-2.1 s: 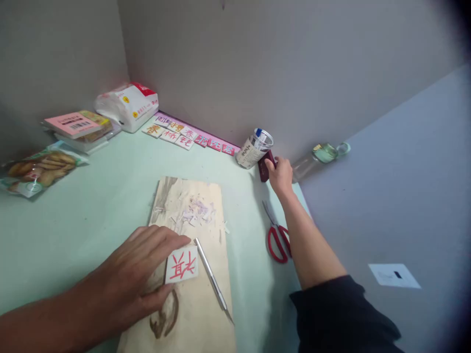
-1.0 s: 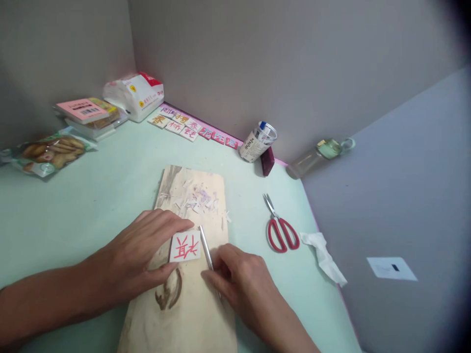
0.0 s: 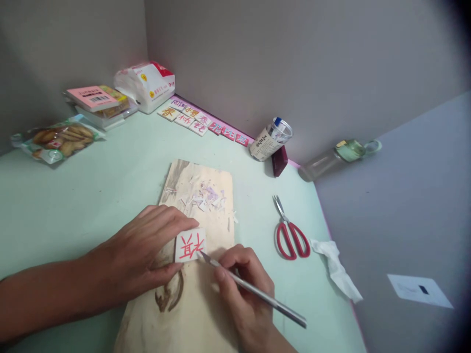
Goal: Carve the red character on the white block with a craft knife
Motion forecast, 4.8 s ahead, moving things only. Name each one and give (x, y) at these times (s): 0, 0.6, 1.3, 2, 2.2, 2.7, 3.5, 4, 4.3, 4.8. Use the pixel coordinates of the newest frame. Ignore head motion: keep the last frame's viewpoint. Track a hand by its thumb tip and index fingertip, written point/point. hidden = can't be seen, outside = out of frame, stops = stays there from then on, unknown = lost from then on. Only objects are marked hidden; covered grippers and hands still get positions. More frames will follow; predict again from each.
silver craft knife: (252, 289) (246, 307) (241, 308) (241, 310) (241, 311) (238, 315) (245, 309) (239, 310) stops
left hand: (179, 250)/(198, 230) (185, 255)/(199, 231) (188, 255)/(200, 231) (190, 258)/(200, 231) (191, 258)/(200, 231) (188, 258)/(198, 232) (190, 254)/(199, 231) (189, 255)/(199, 231) (191, 257)/(200, 231) (194, 260)/(200, 228)
right hand: (216, 264)/(222, 278) (214, 265)/(215, 278) (211, 268)/(215, 285) (209, 271)/(216, 287) (210, 272)/(215, 288) (208, 277)/(215, 293) (213, 267)/(217, 283) stops

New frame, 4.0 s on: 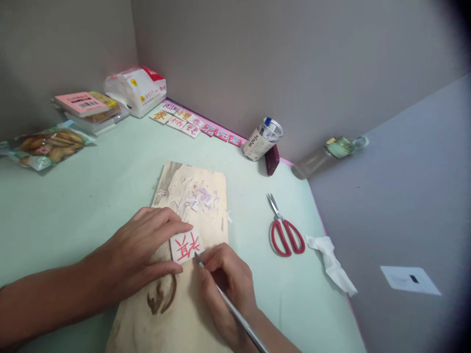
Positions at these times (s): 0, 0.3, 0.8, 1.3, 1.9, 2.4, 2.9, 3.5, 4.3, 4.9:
white block with red character: (186, 246) (186, 245) (185, 247) (182, 255) (186, 265) stops
silver craft knife: (232, 308) (231, 310) (234, 310) (235, 307) (238, 300) (235, 302) (234, 304) (230, 309) (228, 310) (233, 300)
left hand: (182, 256)/(192, 232) (183, 258)/(193, 232) (186, 261)/(193, 229) (187, 273)/(183, 241) (181, 269)/(180, 254) (191, 269)/(180, 254) (189, 269)/(177, 257) (182, 253)/(200, 249) (184, 244)/(177, 265) (175, 269)/(179, 251)

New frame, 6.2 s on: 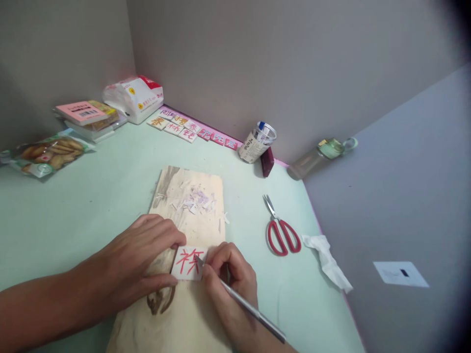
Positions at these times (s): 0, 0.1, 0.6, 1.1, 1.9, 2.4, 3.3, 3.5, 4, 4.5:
white block with red character: (190, 263) (191, 263) (192, 262) (190, 262) (168, 213) (185, 265) (189, 264) stops
silver craft knife: (240, 299) (241, 297) (245, 264) (250, 263) (223, 203) (251, 268) (246, 272) (249, 272) (248, 275) (245, 282)
left hand: (176, 267)/(182, 255) (177, 267)/(184, 254) (183, 274)/(200, 240) (179, 269)/(197, 241) (160, 228)/(153, 184) (172, 271)/(192, 245) (176, 267)/(193, 243) stops
right hand: (202, 266)/(214, 279) (202, 264)/(213, 276) (210, 251)/(210, 257) (213, 250)/(217, 261) (195, 202)/(185, 208) (215, 259)/(209, 270) (208, 256)/(217, 270) (212, 255)/(220, 269) (208, 257)/(218, 271) (208, 260)/(214, 275)

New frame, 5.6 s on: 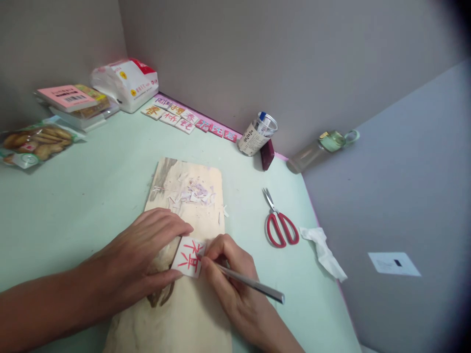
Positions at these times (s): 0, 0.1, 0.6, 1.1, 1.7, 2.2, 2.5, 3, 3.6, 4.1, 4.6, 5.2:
white block with red character: (189, 257) (189, 257) (189, 257) (189, 257) (189, 257) (187, 263) (186, 268) stops
silver craft knife: (242, 278) (242, 279) (242, 277) (244, 277) (245, 278) (244, 276) (244, 279) (243, 297) (243, 307) (243, 307) (244, 307) (243, 298)
left hand: (179, 260)/(192, 237) (181, 259)/(192, 236) (184, 261)/(191, 238) (183, 260)/(190, 237) (182, 262)/(190, 239) (180, 282)/(196, 244) (176, 265)/(197, 249) (188, 275)/(191, 253) (186, 280)/(188, 254) (187, 279)/(185, 256) (187, 277)/(186, 253) (179, 277)/(185, 258)
right hand: (204, 258)/(214, 273) (204, 259)/(214, 273) (206, 261)/(214, 273) (206, 262)/(216, 275) (207, 262)/(219, 274) (204, 260)/(216, 277) (203, 262)/(217, 278) (201, 267)/(215, 281) (202, 272)/(213, 287) (202, 275)/(213, 288) (202, 276)/(213, 289) (202, 270)/(215, 283)

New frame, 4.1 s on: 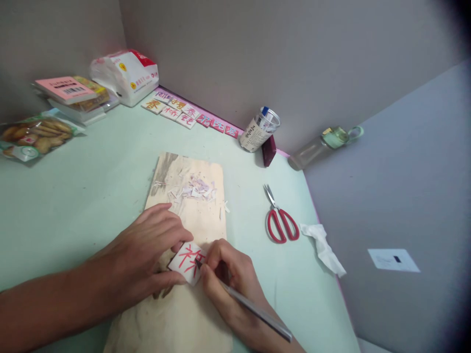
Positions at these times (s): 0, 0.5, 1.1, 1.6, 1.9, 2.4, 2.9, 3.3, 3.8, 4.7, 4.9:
silver craft knife: (244, 300) (245, 300) (243, 291) (242, 294) (242, 299) (241, 301) (242, 298) (241, 295) (241, 287) (238, 294) (236, 294)
left hand: (188, 272)/(187, 250) (188, 270)/(188, 247) (180, 270)/(186, 252) (176, 258)/(180, 258) (179, 261)/(198, 248) (184, 262)/(199, 244) (184, 267)/(199, 245) (183, 265)/(195, 244) (180, 266)/(183, 248) (185, 263)/(173, 257) (181, 257)/(183, 245)

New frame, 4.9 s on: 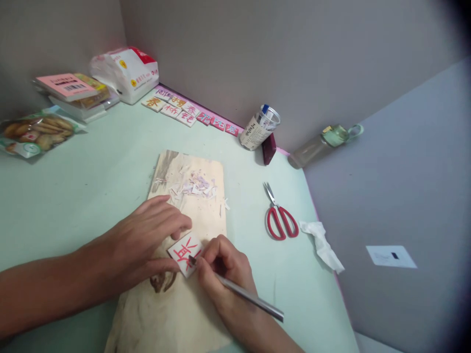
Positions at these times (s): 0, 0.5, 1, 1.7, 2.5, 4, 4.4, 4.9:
silver craft knife: (236, 288) (236, 293) (236, 294) (212, 311) (235, 308) (239, 288) stops
left hand: (182, 253)/(184, 241) (186, 257)/(195, 240) (184, 252)/(195, 241) (190, 259)/(192, 240) (182, 245)/(182, 263) (183, 257)/(199, 230) (185, 261)/(198, 231) (186, 259)/(196, 233)
right hand: (198, 262)/(208, 274) (197, 262)/(209, 276) (195, 265)/(208, 277) (197, 273)/(190, 301) (200, 268)/(204, 285) (201, 263)/(211, 271) stops

